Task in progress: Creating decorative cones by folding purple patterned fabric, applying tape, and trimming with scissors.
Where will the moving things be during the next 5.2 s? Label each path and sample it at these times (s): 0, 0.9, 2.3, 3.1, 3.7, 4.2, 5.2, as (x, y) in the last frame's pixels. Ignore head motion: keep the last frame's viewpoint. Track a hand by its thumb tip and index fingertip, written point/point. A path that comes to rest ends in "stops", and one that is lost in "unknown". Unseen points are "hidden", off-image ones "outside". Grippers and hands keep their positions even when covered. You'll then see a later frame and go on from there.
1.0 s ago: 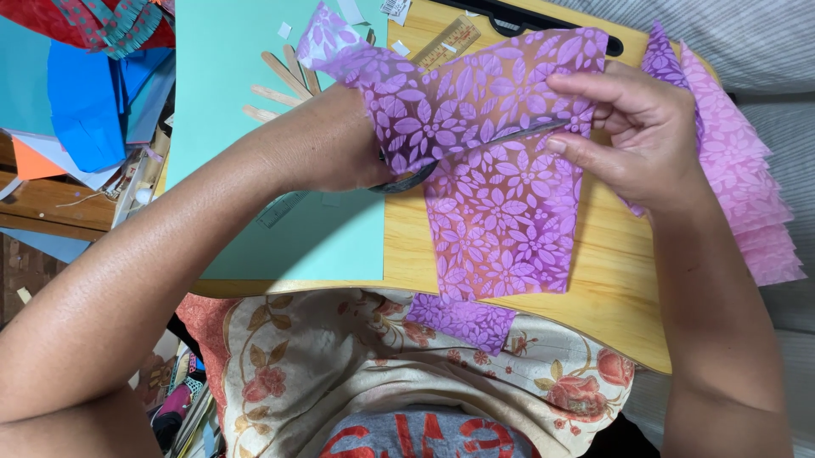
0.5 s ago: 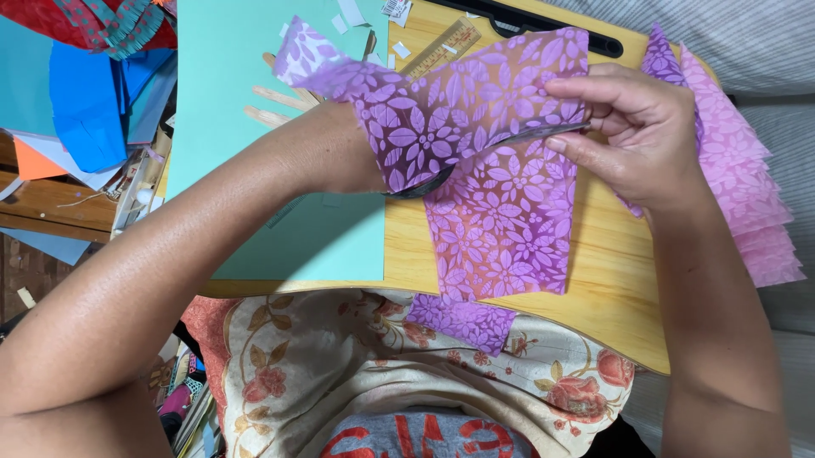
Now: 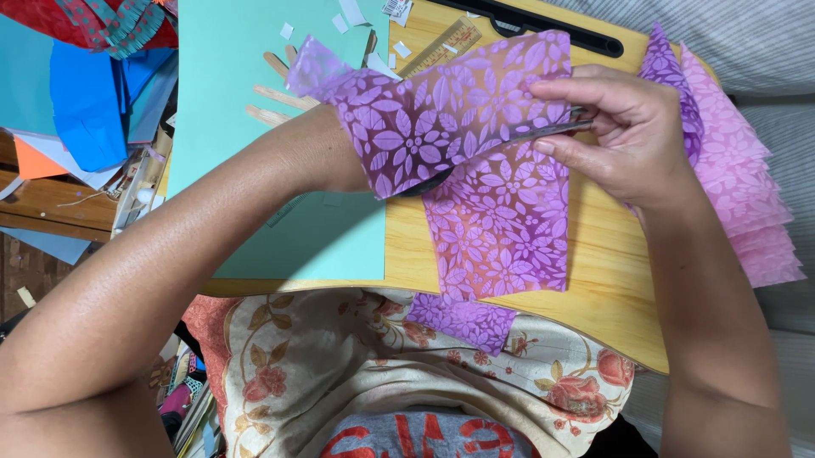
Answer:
black-handled scissors: (469, 158) (330, 72) (323, 89) (351, 84) (379, 79) stops
purple floral fabric squares: (500, 214) (489, 188) (460, 83) (466, 111) (518, 109) (589, 84) (513, 147)
purple floral fabric strip: (439, 112) (501, 24) hidden hidden (538, 59) stops
white tape roll: hidden (420, 136) (420, 136) (420, 136) (420, 136) (438, 132) (341, 48)
left hand: (394, 159)/(411, 137) (304, 106)/(283, 57) (319, 66)/(309, 48) (392, 36)/(384, 47) (414, 92)/(409, 85) (455, 142)/(424, 114) (327, 85)/(337, 61)
right hand: (541, 153)/(545, 92) (539, 103)/(564, 23) (545, 2)/outside (553, 115)/(552, 97) (620, 65)/(633, 46) (683, 77)/(720, 45) (493, 227)/(493, 198)

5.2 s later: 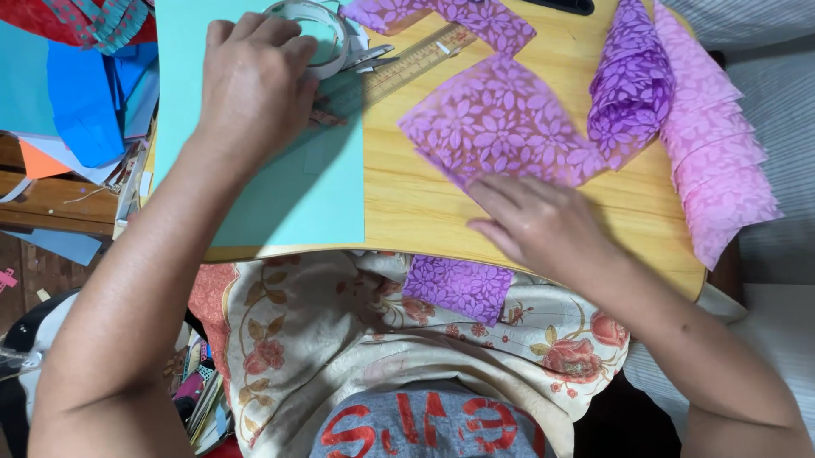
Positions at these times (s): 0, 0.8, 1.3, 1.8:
purple floral fabric squares: (497, 127) (474, 164) (489, 159) (486, 172)
left hand: (303, 76)/(311, 51) (429, 161)/(454, 126) (437, 230)/(414, 180) (394, 206)/(396, 170)
right hand: (481, 210)/(480, 180) (474, 221)/(460, 169) (464, 233)/(447, 184) (448, 216)/(438, 155)

